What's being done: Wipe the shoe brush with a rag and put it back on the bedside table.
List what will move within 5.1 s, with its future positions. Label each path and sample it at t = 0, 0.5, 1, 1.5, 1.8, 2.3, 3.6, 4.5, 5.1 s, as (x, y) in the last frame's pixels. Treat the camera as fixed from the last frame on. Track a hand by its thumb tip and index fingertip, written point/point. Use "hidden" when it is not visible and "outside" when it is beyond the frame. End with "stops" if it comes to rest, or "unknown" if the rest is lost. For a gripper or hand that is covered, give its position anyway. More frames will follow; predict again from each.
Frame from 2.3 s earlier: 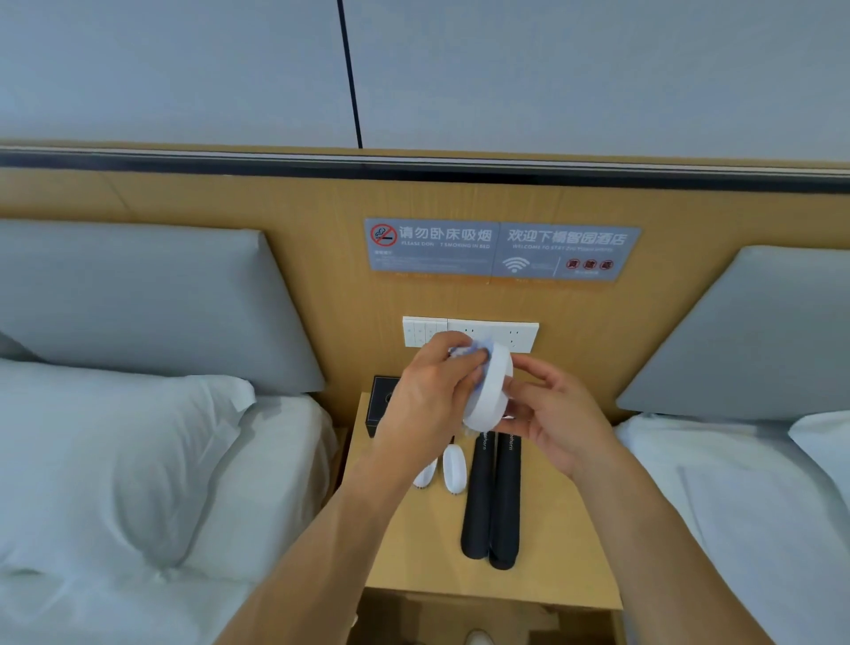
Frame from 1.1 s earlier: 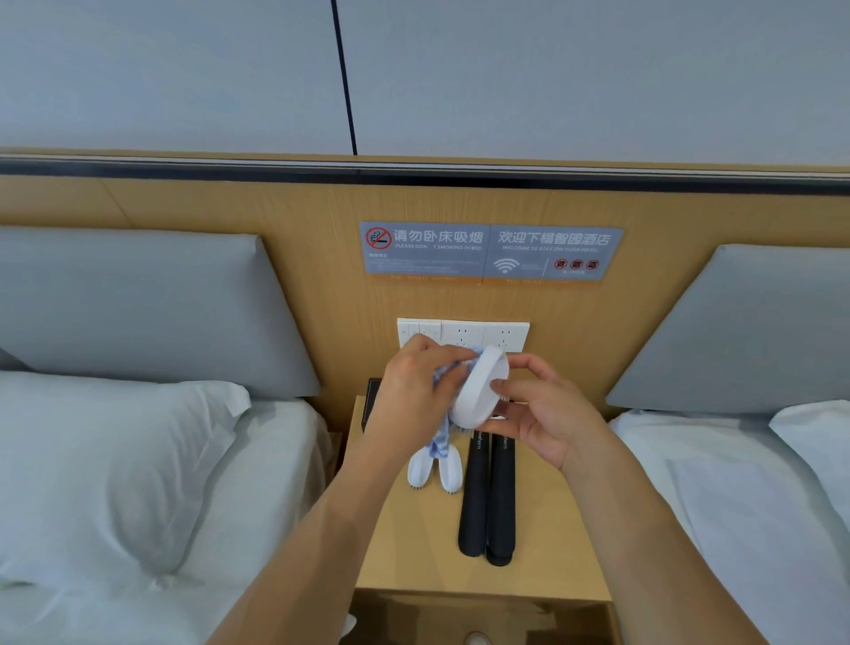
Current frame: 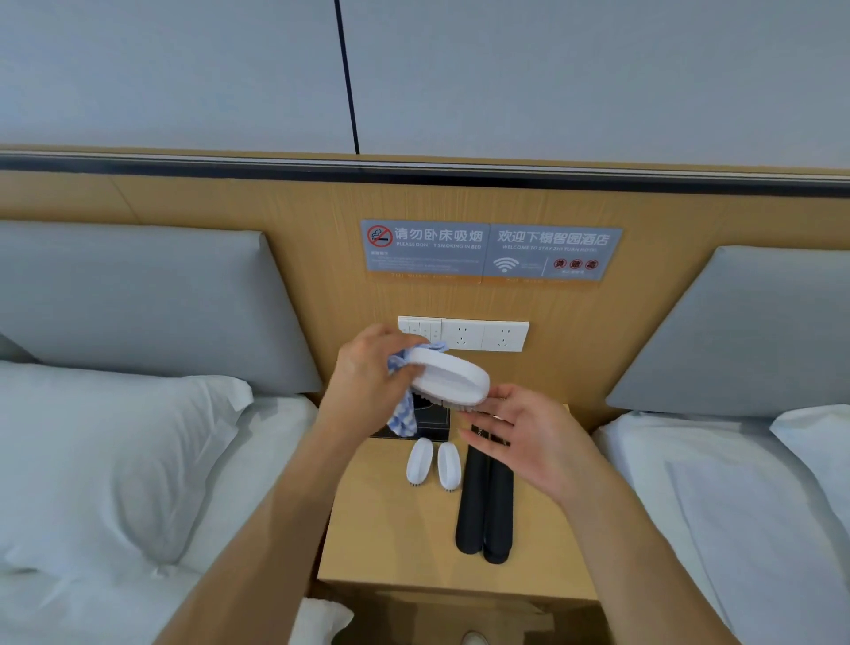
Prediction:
blue and white striped rag: (404, 399) (467, 326) (458, 327) (471, 342) (463, 352) (466, 410) (458, 363) (445, 394) (373, 412)
white shoe brush: (448, 379) (470, 380) (485, 374) (497, 380) (485, 390) (502, 377) (490, 320) (481, 354) (449, 430)
left hand: (410, 362)/(424, 339) (457, 336)/(468, 318) (456, 364)/(491, 356) (435, 386)/(486, 398) (424, 389)/(475, 402) (461, 433)/(496, 383) (459, 338)/(461, 335) (462, 384)/(460, 368) (366, 413)/(370, 390)
right hand: (488, 405)/(476, 395) (471, 380)/(471, 336) (484, 372)/(473, 338) (498, 384)/(481, 347) (490, 403)/(473, 355) (496, 393)/(497, 354) (500, 346)/(498, 287) (478, 372)/(479, 323) (455, 439)/(456, 427)

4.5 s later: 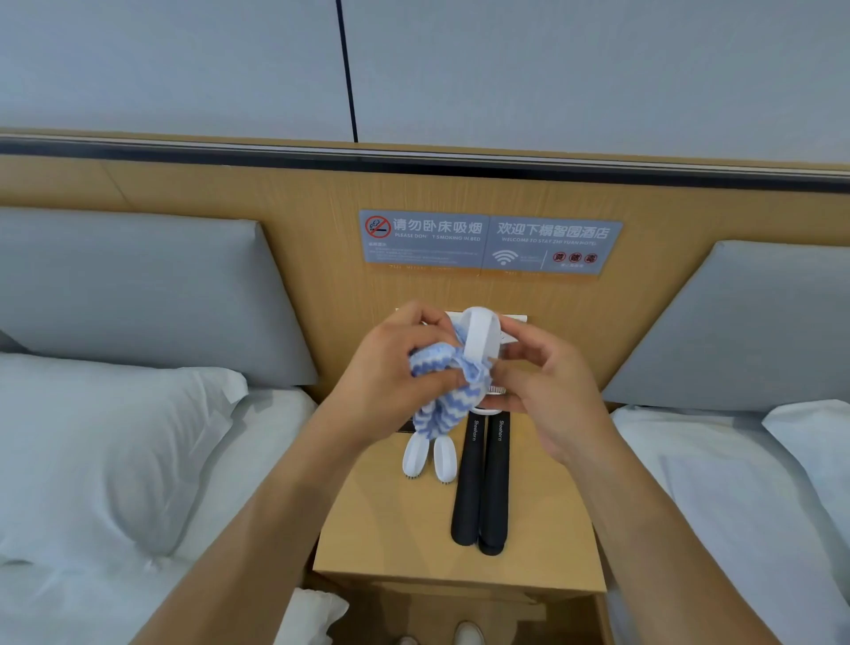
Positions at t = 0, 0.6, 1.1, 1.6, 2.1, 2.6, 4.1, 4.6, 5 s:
blue and white striped rag: (445, 386) (371, 403) (341, 477) (349, 480) (377, 470) (390, 466) (465, 398) (479, 402) (471, 420)
white shoe brush: (481, 346) (447, 422) (411, 502) (406, 509) stops
white shoe brush: (489, 404) (489, 404) (489, 404) (489, 404) (489, 404) (487, 400) (490, 410) (496, 423) (503, 411)
left hand: (462, 375)/(461, 360) (364, 404)/(368, 382) (339, 473)/(333, 456) (349, 479)/(344, 463) (378, 466)/(373, 450) (391, 462)/(384, 449) (462, 351)/(473, 367) (497, 384)/(504, 365) (489, 409)/(504, 402)
right hand: (478, 364)/(479, 315) (453, 432)/(454, 420) (417, 508)/(418, 506) (411, 514)/(419, 507) (475, 446)/(471, 443) (497, 418)/(493, 409) (504, 375)/(481, 356) (494, 413)/(483, 391) (502, 402)/(498, 379)

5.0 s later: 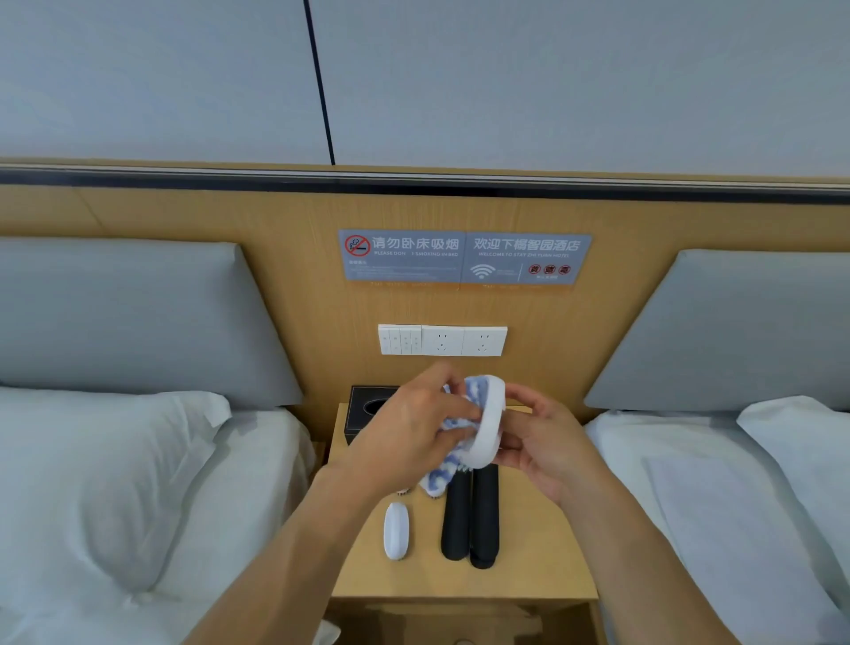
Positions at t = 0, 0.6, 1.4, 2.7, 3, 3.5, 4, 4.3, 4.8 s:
blue and white striped rag: (453, 432) (446, 397) (404, 403) (458, 409) (439, 425) (468, 450) (454, 443) (448, 428) (430, 409)
white shoe brush: (485, 422) (470, 409) (449, 394) (484, 410) (476, 414) (487, 412) (479, 392) (473, 380) (472, 393)
left hand: (469, 421)/(484, 413) (456, 398)/(471, 387) (407, 386)/(412, 364) (460, 418)/(490, 405) (455, 405)/(479, 408) (472, 463)/(481, 408) (474, 430)/(463, 404) (468, 403)/(461, 390) (454, 360)/(441, 384)
right hand: (483, 413)/(478, 391) (474, 400)/(470, 381) (455, 414)/(467, 405) (475, 418)/(460, 389) (480, 421)/(465, 395) (489, 422)/(479, 405) (478, 408)/(474, 373) (473, 401)/(474, 348) (476, 401)/(460, 347)

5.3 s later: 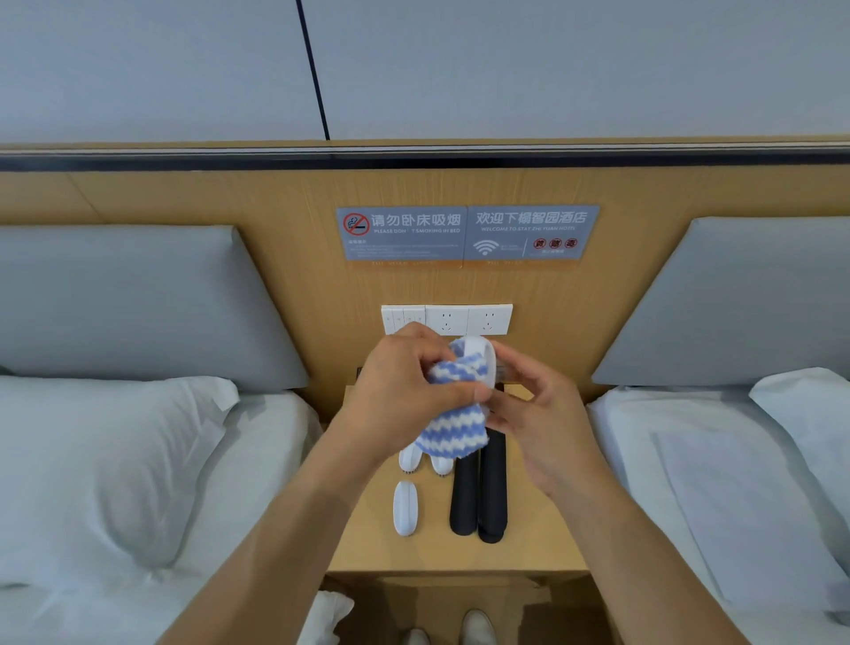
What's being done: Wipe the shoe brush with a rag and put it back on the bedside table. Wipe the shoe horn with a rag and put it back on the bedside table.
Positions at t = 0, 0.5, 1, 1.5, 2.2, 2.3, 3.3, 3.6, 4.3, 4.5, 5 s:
blue and white striped rag: (454, 410) (448, 423) (391, 426) (374, 472) (384, 486) (389, 484) (412, 485) (431, 451) (446, 322) (441, 225) outside
white shoe brush: (478, 366) (473, 400) (452, 438) (435, 495) (431, 501) (439, 502) (439, 502) (439, 502) (439, 502) (439, 502) hidden
long black shoehorn: (493, 472) (493, 472) (493, 472) (493, 472) (493, 472) (493, 472) (471, 411) (510, 380) (583, 259) (558, 194) (477, 40)
left hand: (488, 388)/(463, 380) (461, 441)/(455, 419) (390, 422)/(386, 406) (373, 469)/(366, 458) (381, 485)/(377, 475) (385, 482)/(382, 472) (410, 476)/(405, 469) (428, 447)/(419, 432) (437, 324)/(431, 303) (435, 240)/(417, 200) outside
right hand: (472, 388)/(475, 344) (474, 409)/(471, 380) (461, 455)/(462, 448) (441, 503)/(450, 494) (449, 495)/(450, 488) (451, 489)/(452, 485) (513, 475)/(516, 472) (538, 459)/(542, 452) (557, 336)/(564, 306) (543, 260)/(552, 214) (490, 137)/(483, 84)

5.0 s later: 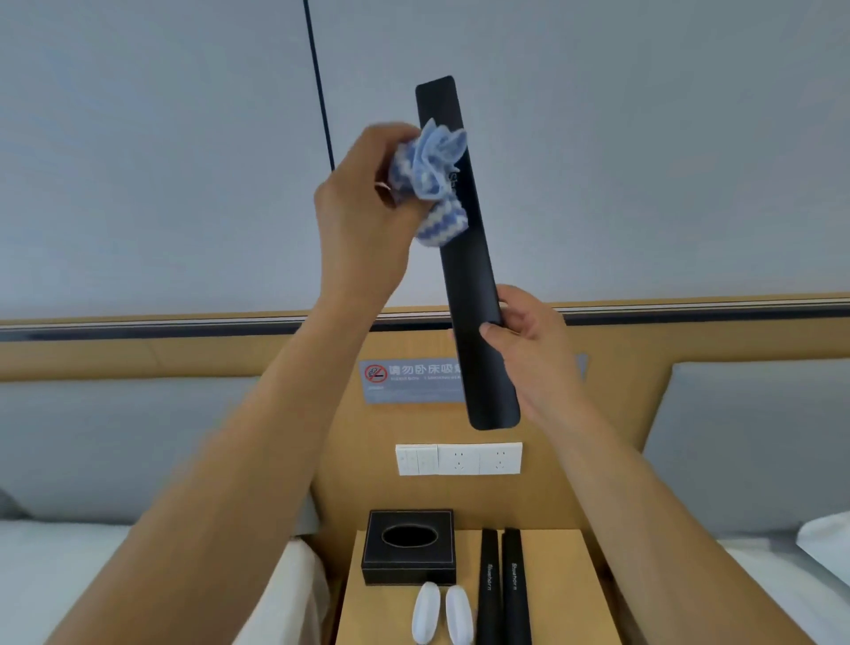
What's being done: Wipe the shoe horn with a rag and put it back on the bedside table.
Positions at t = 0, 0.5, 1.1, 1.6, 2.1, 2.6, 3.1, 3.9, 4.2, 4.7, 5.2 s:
blue and white striped rag: (430, 180) (484, 251) (421, 112) (503, 233) (470, 296) (370, 304) (469, 311) (445, 333) (478, 329) (394, 346) (424, 361)
long black shoehorn: (466, 259) (477, 266) (443, 275) (492, 236) (512, 296) (504, 302) (502, 305) (496, 348) (512, 340) (524, 335) (533, 323)
left hand: (433, 189)/(422, 148) (478, 271)/(482, 251) (393, 92)/(409, 93) (484, 233)/(493, 229) (443, 314)/(469, 315) (355, 313)/(366, 316) (443, 319)/(468, 301) (454, 364)/(462, 351) (461, 358)/(481, 328) (373, 369)/(391, 341) (410, 379)/(424, 360)
right hand: (479, 325)/(471, 292) (482, 319)/(470, 281) (454, 331)/(444, 289) (470, 293)/(476, 242) (525, 285)/(492, 283) (528, 294)/(505, 288) (496, 305)/(486, 270) (501, 339)/(479, 343) (514, 341)/(486, 333) (546, 333)/(527, 330) (550, 317)/(531, 318)

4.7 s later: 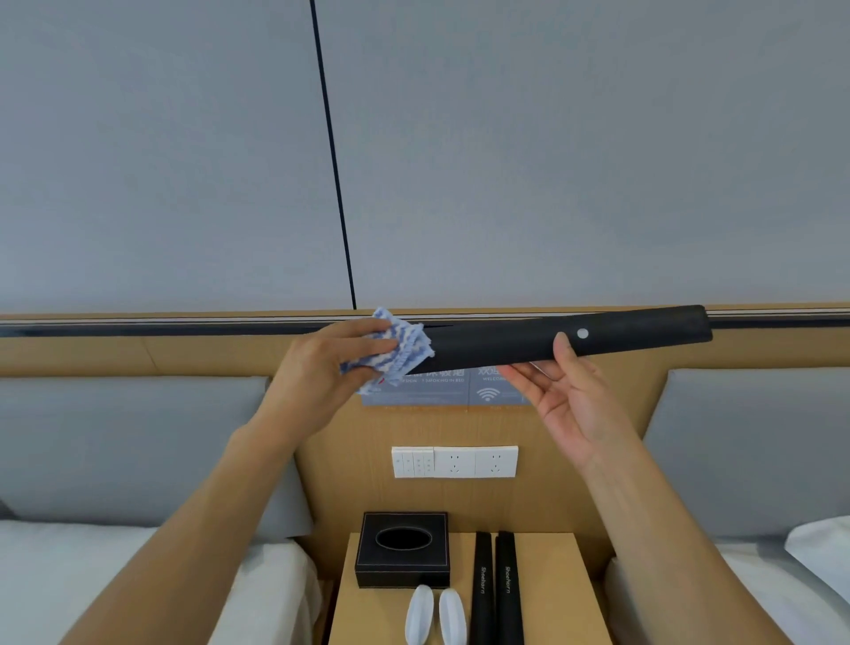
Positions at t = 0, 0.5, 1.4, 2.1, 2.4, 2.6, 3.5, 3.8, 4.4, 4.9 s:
blue and white striped rag: (396, 348) (426, 364) (478, 326) (475, 163) (509, 256) (527, 335) (502, 485) (503, 515) (483, 540) (465, 536)
long black shoehorn: (525, 340) (533, 329) (477, 359) (473, 349) (496, 349) (518, 361) (580, 551) (588, 605) (574, 613) (569, 594)
long black shoehorn: (507, 596) (507, 596) (507, 596) (507, 596) (507, 596) (507, 596) (507, 596) (507, 596) (507, 596) (508, 628)
left hand: (373, 371)/(393, 344) (411, 382)/(426, 363) (468, 342)/(475, 320) (458, 178)/(468, 156) (484, 275)/(499, 260) (492, 351)/(518, 343) (481, 499)/(491, 484) (484, 527)/(493, 517) (471, 555)/(476, 539) (454, 551)/(459, 536)
right hand: (548, 339)/(528, 335) (551, 322)/(533, 323) (468, 393)/(460, 343) (468, 403)/(456, 362) (491, 393)/(478, 349) (512, 394)/(504, 359) (559, 571)/(577, 548) (568, 631)/(591, 613) (569, 643)/(590, 625) (510, 627)/(523, 628)

